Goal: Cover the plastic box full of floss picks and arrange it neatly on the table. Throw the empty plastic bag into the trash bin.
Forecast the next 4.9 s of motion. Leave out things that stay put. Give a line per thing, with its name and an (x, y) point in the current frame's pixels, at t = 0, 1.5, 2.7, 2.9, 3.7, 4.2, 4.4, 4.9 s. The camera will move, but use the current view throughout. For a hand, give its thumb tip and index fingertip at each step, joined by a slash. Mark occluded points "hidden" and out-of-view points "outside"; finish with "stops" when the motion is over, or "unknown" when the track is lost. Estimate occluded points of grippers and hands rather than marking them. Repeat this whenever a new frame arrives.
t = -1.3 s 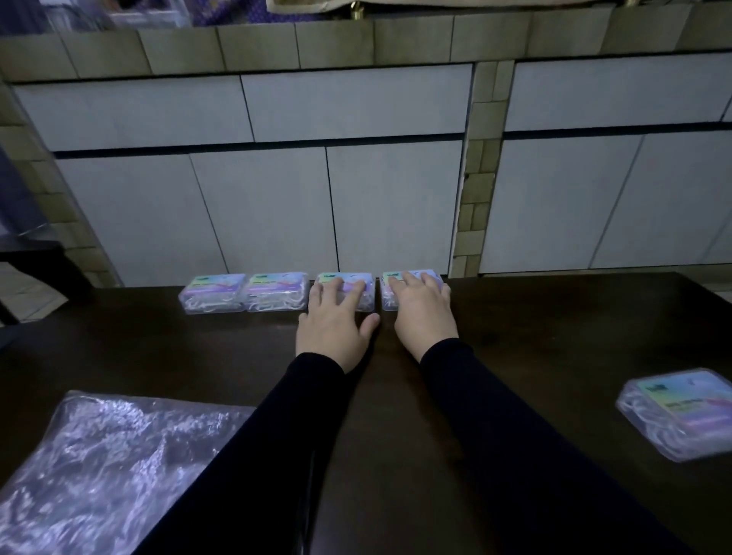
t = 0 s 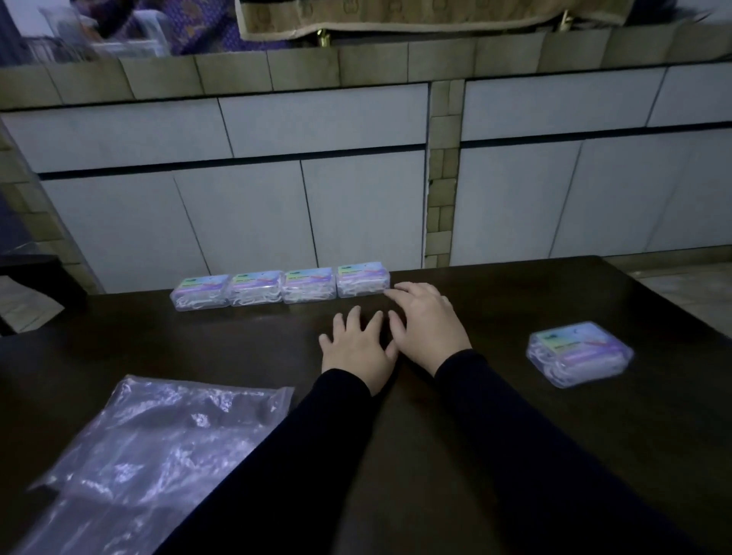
clear plastic box of floss picks: (579, 354) (439, 296) (416, 273) stops
empty clear plastic bag: (169, 441) (169, 441) (169, 441) (169, 441) (153, 443) (242, 397) (270, 389) (269, 410)
empty clear plastic bag: (103, 526) (103, 526) (103, 526) (103, 526) (174, 545) (201, 499) (200, 487) (148, 485)
left hand: (394, 335)/(381, 309) (407, 339)/(384, 316) (404, 338)/(384, 316) (392, 337)/(384, 334) (205, 467)/(115, 390) (229, 432)/(186, 414) (238, 446)/(210, 416) (124, 462)/(138, 468)
right hand: (393, 307)/(383, 283) (432, 309)/(421, 279) (400, 285)/(389, 257) (373, 288)/(368, 265) (150, 452)/(177, 388) (268, 377)/(267, 389) (264, 357)/(274, 343) (254, 389)/(273, 408)

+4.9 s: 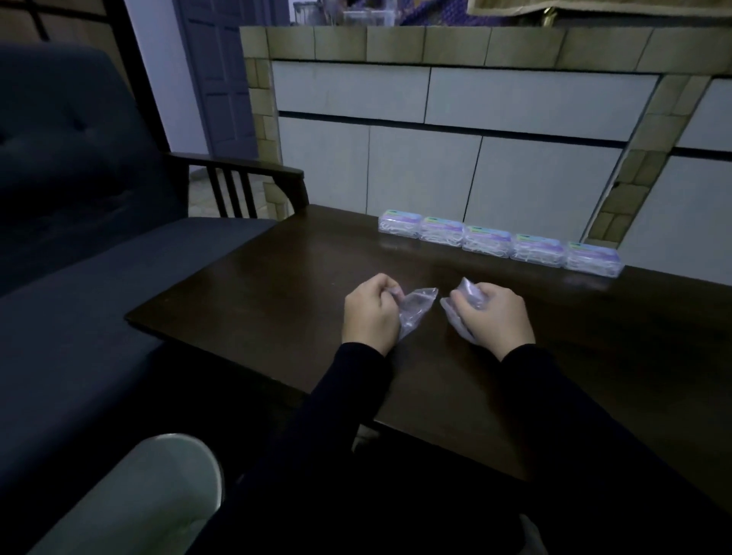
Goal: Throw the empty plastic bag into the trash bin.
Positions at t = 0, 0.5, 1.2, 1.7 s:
empty clear plastic bag: (464, 309) (223, 338) (140, 548) outside
empty clear plastic bag: (408, 311) (149, 371) (79, 540) outside
left hand: (382, 299)/(400, 302) (151, 374)/(127, 343) outside/(74, 508) outside/(59, 506)
right hand: (456, 292)/(463, 311) (232, 309)/(226, 328) (131, 527)/(147, 484) (143, 526)/(147, 481)

